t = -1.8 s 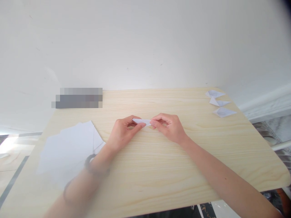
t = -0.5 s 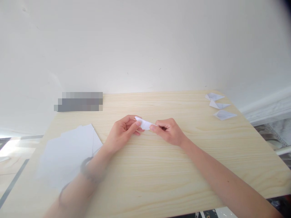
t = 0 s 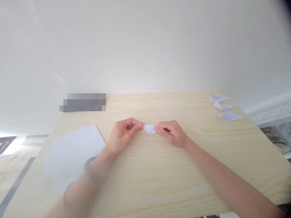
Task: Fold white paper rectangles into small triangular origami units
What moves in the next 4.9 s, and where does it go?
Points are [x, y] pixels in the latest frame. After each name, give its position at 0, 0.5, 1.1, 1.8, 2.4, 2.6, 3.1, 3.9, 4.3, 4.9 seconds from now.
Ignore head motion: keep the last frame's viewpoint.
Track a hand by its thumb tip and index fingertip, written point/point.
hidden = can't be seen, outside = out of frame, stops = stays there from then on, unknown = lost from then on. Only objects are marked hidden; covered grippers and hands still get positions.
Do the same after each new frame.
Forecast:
left hand: [144, 125]/[144, 128] [145, 124]/[146, 122] [148, 132]/[147, 130] [144, 122]/[146, 125] [147, 129]/[148, 124] [147, 128]/[149, 124] [150, 130]/[148, 119] [144, 133]/[149, 134] [148, 127]/[151, 127] [147, 129]/[148, 127]
right hand: [156, 129]/[169, 135] [154, 132]/[165, 138] [154, 132]/[162, 138] [155, 130]/[161, 136] [152, 134]/[154, 136] [152, 134]/[155, 138] [155, 128]/[152, 125] [159, 127]/[154, 128] [160, 128]/[152, 128] [153, 130]/[153, 127]

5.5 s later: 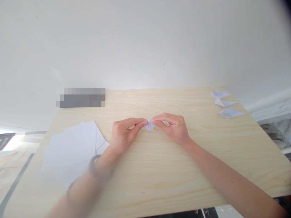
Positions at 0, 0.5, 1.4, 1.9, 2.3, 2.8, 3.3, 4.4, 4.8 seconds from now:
left hand: [146, 124]/[148, 124] [147, 129]/[149, 128] [151, 129]/[149, 129] [147, 123]/[147, 131] [149, 125]/[149, 126] stops

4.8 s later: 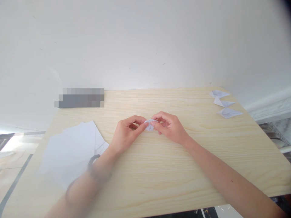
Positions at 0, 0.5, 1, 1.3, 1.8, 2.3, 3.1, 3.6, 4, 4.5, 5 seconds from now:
folded white origami paper boat: [150, 125] [151, 129] [151, 126] [149, 127] [150, 133] [149, 132] [147, 118] [147, 119] [145, 119] [147, 121] [147, 122]
left hand: [148, 125]/[147, 124] [149, 126]/[150, 129] [151, 129]/[149, 125] [151, 131]/[149, 132] [148, 128]/[148, 130] [147, 128]/[147, 128] [137, 117]/[135, 114] [144, 125]/[144, 124] [143, 125]/[141, 123] [142, 126]/[146, 124] [141, 125]/[144, 124]
right hand: [152, 124]/[151, 122] [153, 124]/[153, 126] [154, 122]/[154, 123] [153, 124]/[154, 126] [152, 128]/[153, 131] [153, 127]/[153, 129] [161, 116]/[159, 116] [159, 119]/[155, 118] [159, 119]/[156, 117] [153, 126]/[150, 125] [156, 126]/[152, 126]

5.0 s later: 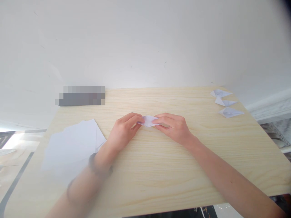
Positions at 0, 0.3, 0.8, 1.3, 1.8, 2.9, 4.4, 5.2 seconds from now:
left hand: [142, 124]/[145, 123] [143, 126]/[146, 124] [147, 125]/[145, 123] [147, 126]/[146, 120] [146, 128]/[149, 125] [146, 128]/[149, 125] [143, 127]/[148, 123] [153, 138]/[149, 120]

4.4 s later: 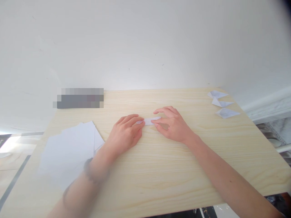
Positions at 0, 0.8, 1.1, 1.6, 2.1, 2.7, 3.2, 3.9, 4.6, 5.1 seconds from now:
folded white origami paper boat: [149, 122] [149, 120] [148, 120] [148, 121] [150, 127] [148, 125] [148, 127] [149, 124] [149, 128] [148, 128]
left hand: [141, 129]/[146, 125] [152, 140]/[147, 121] [151, 140]/[146, 122] [147, 134]/[146, 125] [143, 131]/[144, 128] [141, 128]/[142, 128] [142, 129]/[145, 129] [141, 126]/[142, 121] [144, 131]/[148, 128] [144, 130]/[145, 130]
right hand: [157, 124]/[153, 125] [156, 122]/[154, 121] [157, 120]/[153, 118] [154, 122]/[152, 118] [155, 127]/[153, 125] [154, 126]/[154, 127] [155, 128]/[152, 128] [157, 121]/[157, 118] [154, 129]/[152, 129] [153, 128]/[152, 129]

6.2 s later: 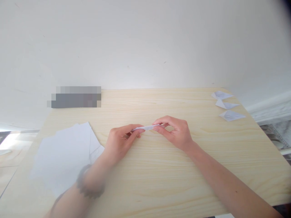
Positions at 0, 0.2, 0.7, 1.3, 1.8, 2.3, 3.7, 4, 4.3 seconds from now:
left hand: [141, 130]/[144, 129] [142, 132]/[144, 133] [144, 134]/[143, 133] [140, 131]/[144, 129] [141, 132]/[143, 132] [142, 135]/[146, 131] [142, 136]/[141, 133] [140, 132]/[139, 132] [141, 133]/[142, 131]
right hand: [155, 128]/[155, 126] [155, 129]/[153, 130] [155, 130]/[152, 132] [156, 129]/[153, 127] [156, 133]/[154, 133] [152, 136]/[148, 132] [151, 133]/[149, 128] [151, 137]/[153, 131] [154, 132]/[154, 132]

